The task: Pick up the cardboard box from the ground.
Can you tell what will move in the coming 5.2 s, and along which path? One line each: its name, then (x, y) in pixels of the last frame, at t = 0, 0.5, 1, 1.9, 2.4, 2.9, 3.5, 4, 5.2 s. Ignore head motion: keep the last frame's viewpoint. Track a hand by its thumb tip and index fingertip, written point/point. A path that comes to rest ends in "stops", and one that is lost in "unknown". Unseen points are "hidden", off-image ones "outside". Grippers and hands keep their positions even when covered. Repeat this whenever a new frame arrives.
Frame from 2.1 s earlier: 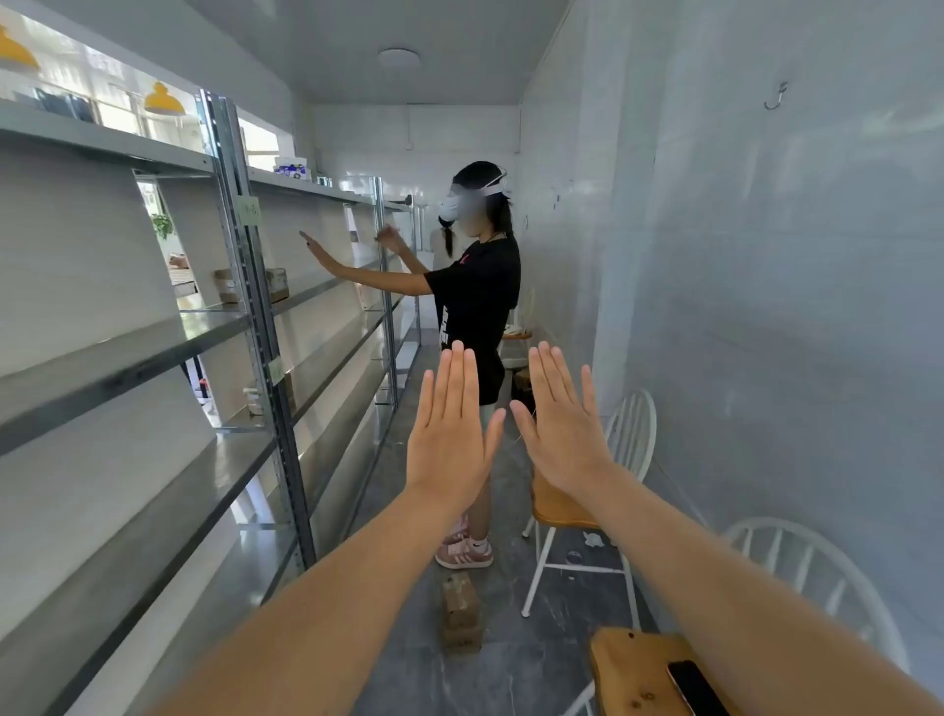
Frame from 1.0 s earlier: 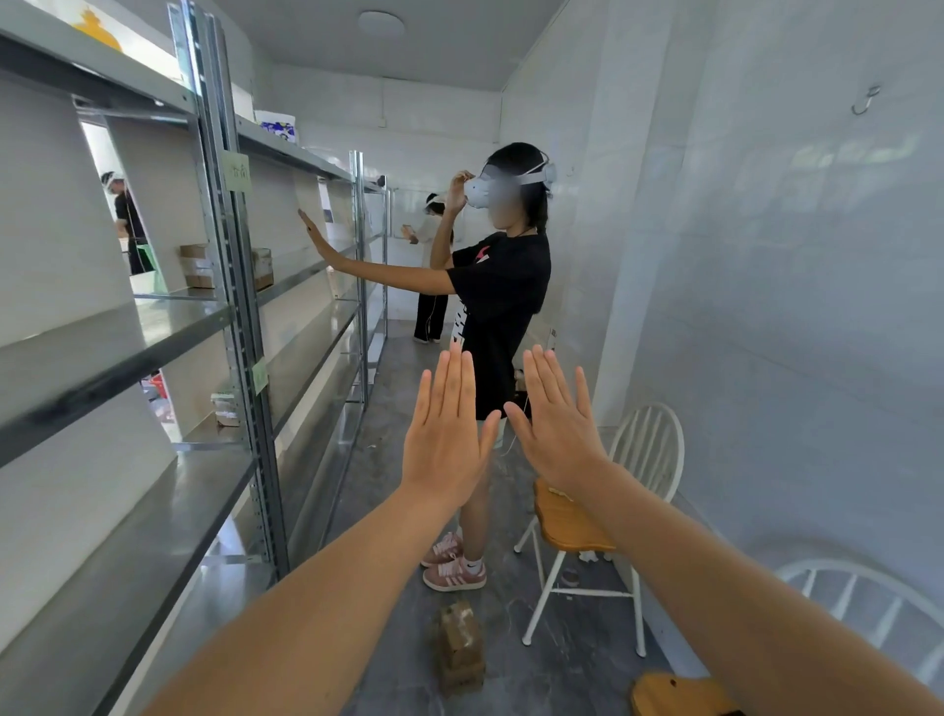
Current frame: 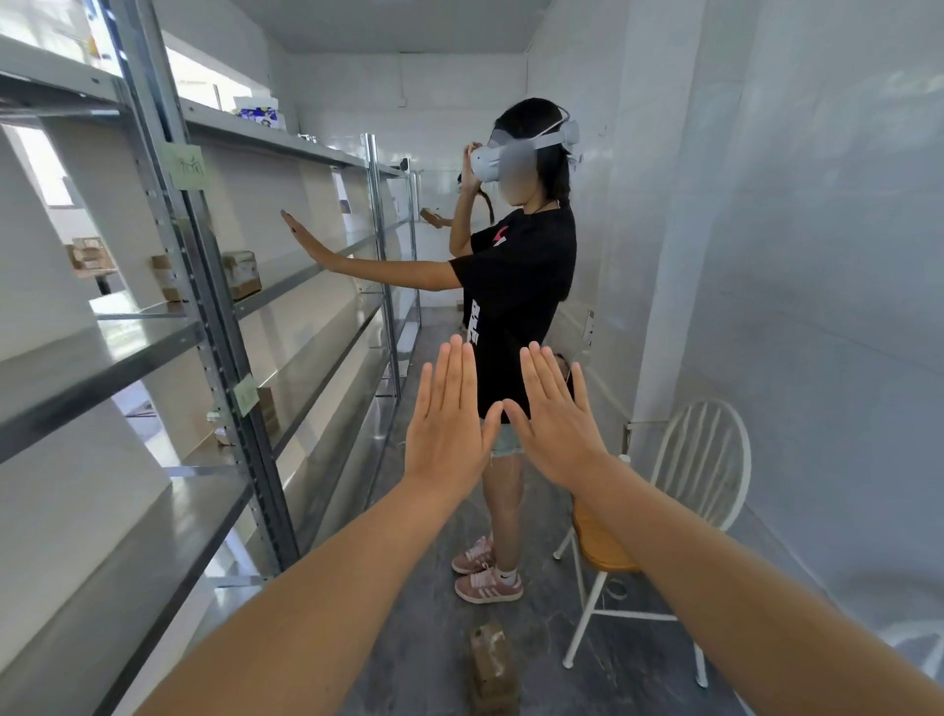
left hand: (496, 402)/(460, 347) (529, 390)/(499, 348) (511, 391)/(484, 354) (462, 354)/(444, 328) (471, 355)/(456, 331) (492, 345)/(477, 325) (496, 371)/(479, 355) (488, 411)/(471, 399) (465, 623)/(451, 619)
right hand: (509, 397)/(528, 349) (537, 382)/(548, 344) (517, 385)/(527, 351) (465, 354)/(475, 331) (475, 356)/(484, 334) (496, 349)/(501, 329) (498, 375)/(501, 359) (491, 417)/(494, 403) (492, 616)/(500, 608)

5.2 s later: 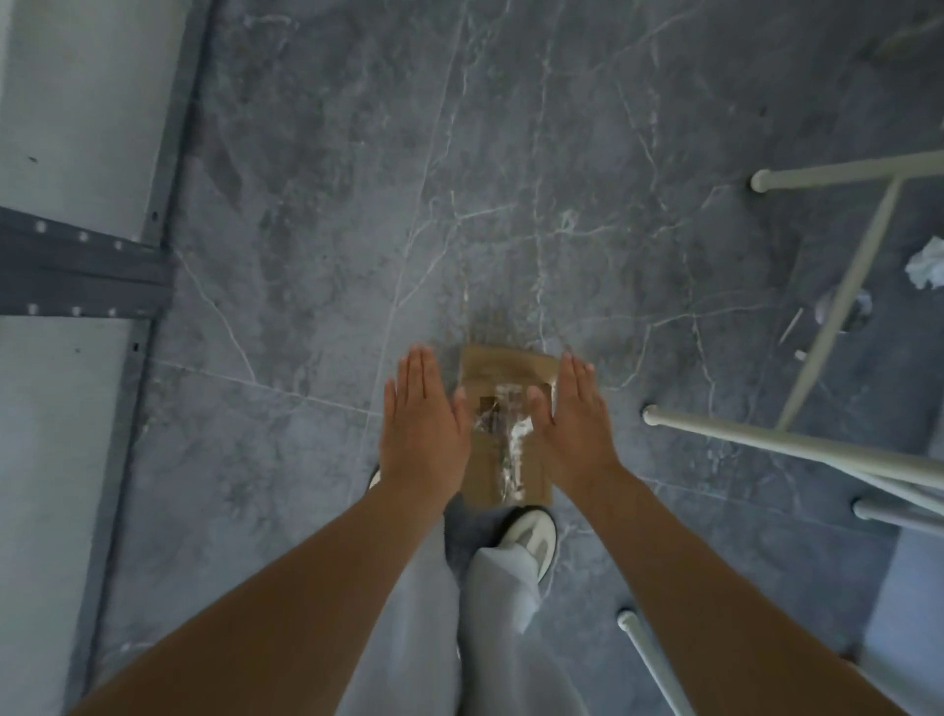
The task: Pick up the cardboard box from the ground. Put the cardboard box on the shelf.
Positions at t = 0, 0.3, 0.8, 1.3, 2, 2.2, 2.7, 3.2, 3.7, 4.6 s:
small taped cardboard box with green note and shipping label: (506, 424) (504, 426) (466, 433) hidden hidden hidden hidden hidden hidden hidden
left hand: (454, 387)/(422, 347) (461, 411)/(459, 417) (461, 418)/(451, 412) (69, 383)/(169, 306) unknown
right hand: (537, 387)/(568, 352) (547, 393)/(539, 404) (516, 354)/(504, 381) unknown

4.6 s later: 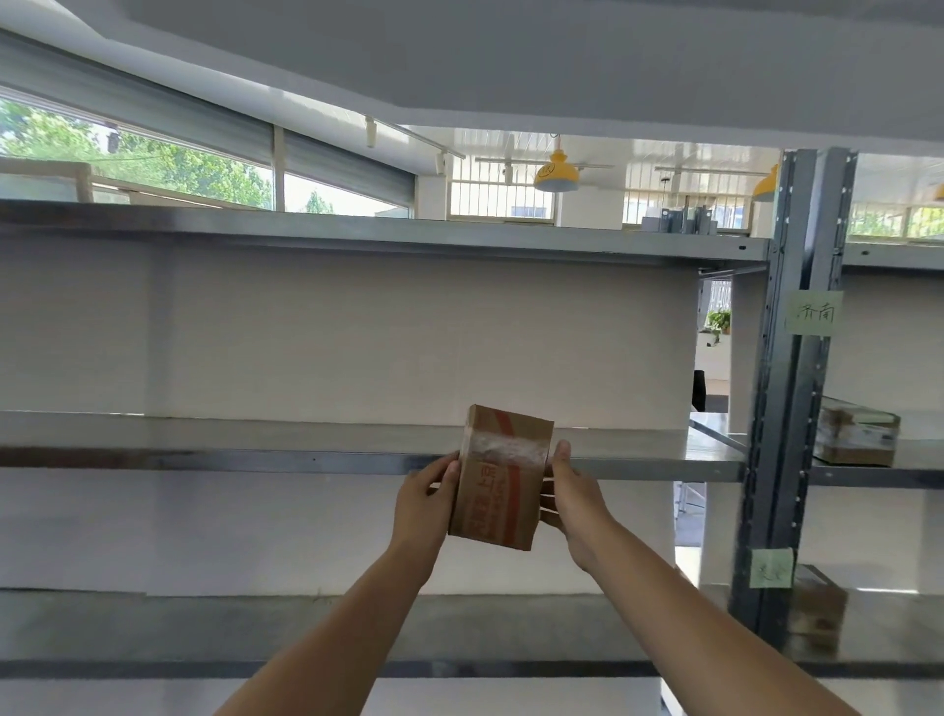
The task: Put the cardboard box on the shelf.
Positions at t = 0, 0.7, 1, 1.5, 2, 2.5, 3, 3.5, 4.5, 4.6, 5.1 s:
small taped cardboard box with green note and shipping label: (501, 477) (503, 478) (502, 469) (498, 473) (483, 471) (486, 459) (483, 472) (485, 490) (481, 461) (484, 458) (512, 449)
left hand: (453, 460)/(471, 457) (459, 462)/(481, 470) (455, 462)/(476, 460) (449, 471)/(464, 464) (445, 463)/(451, 477) (436, 472)/(435, 449) (439, 469)/(454, 477) (432, 476)/(449, 492) (423, 480)/(431, 472) (424, 473)/(436, 467) (455, 465)/(468, 438)
right hand: (562, 443)/(525, 467) (547, 454)/(529, 471) (552, 451)/(532, 462) (536, 459)/(521, 460) (511, 462)/(510, 453) (493, 478)/(528, 439) (538, 455)/(520, 440) (512, 467)/(500, 445) (542, 465)/(529, 435) (543, 459)/(530, 432) (574, 445)/(557, 423)

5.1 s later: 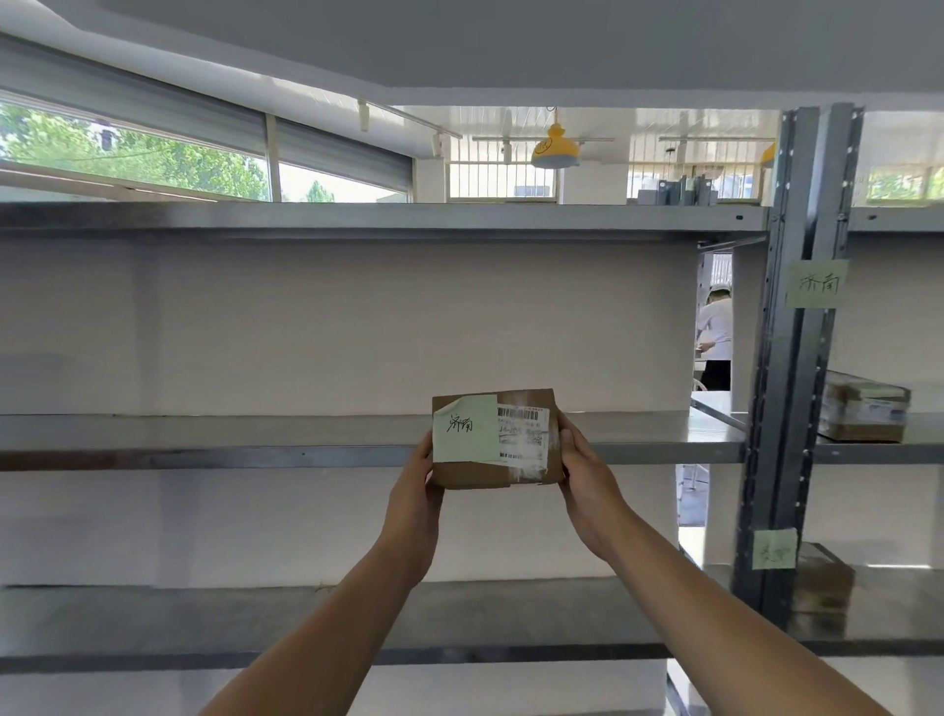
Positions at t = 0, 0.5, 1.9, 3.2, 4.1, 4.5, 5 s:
small taped cardboard box with green note and shipping label: (496, 438) (469, 449) outside outside outside outside outside
left hand: (436, 457)/(450, 429) (408, 466)/(416, 447) outside outside outside outside outside
right hand: (560, 433)/(543, 410) (532, 438)/(512, 419) outside outside outside outside outside

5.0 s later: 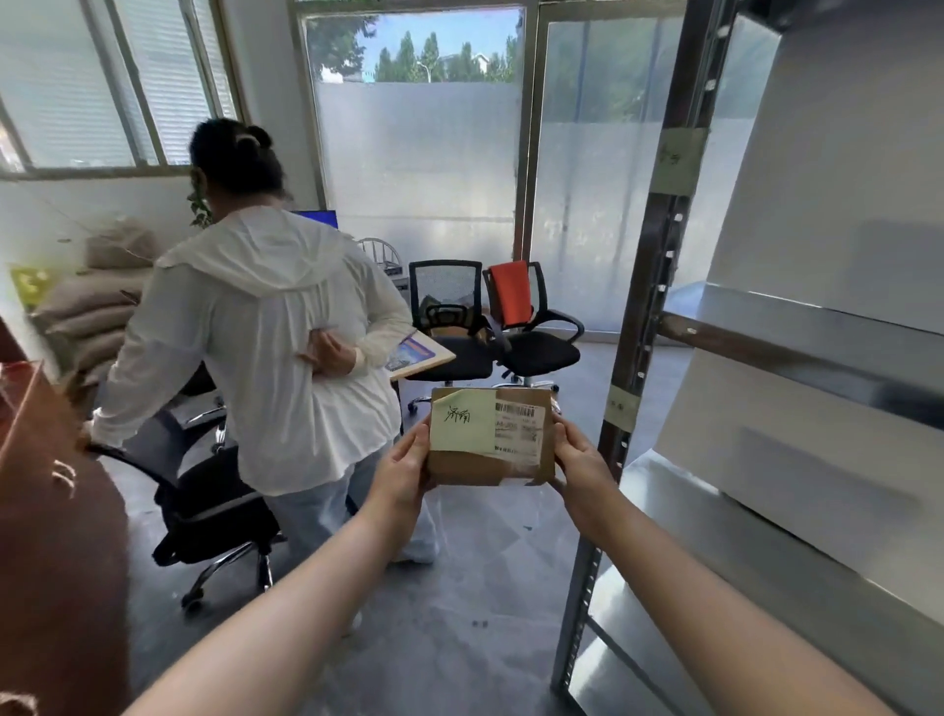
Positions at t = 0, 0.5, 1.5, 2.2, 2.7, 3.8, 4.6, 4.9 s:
small taped cardboard box with green note and shipping label: (491, 435) (511, 389) (566, 439) (601, 474) (606, 473) (702, 495) (707, 514) (716, 520)
left hand: (428, 432)/(440, 420) (461, 379)/(472, 371) (530, 417)/(544, 423) (568, 444)/(582, 447) (572, 444)/(587, 443) (658, 462)/(675, 467) (658, 490)/(682, 490) (662, 499)/(684, 501)
right hand: (558, 429)/(538, 415) (566, 383)/(550, 376) (614, 444)/(607, 440) (651, 492)/(648, 478) (657, 494)/(653, 477) (770, 514)/(766, 509) (767, 542)/(761, 523) (768, 554)/(765, 529)

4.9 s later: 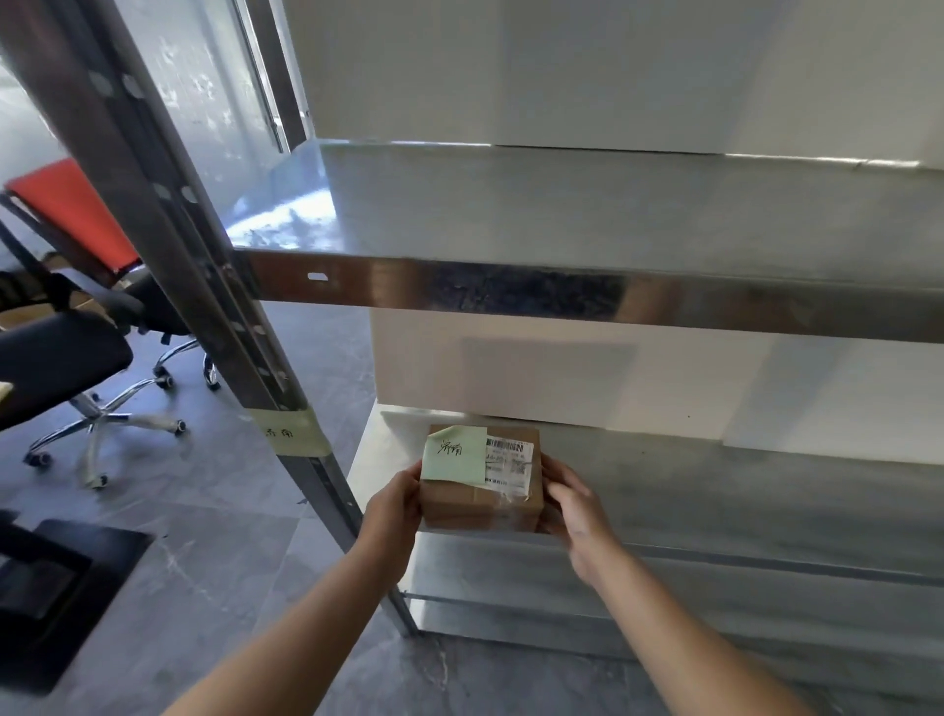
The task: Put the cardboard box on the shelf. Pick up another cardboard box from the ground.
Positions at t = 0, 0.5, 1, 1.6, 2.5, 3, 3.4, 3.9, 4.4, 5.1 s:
left hand: (415, 490)/(440, 467) (423, 466)/(442, 456) (509, 448)/(517, 404) unknown
right hand: (543, 486)/(529, 458) (558, 475)/(548, 453) (646, 500)/(647, 456) unknown

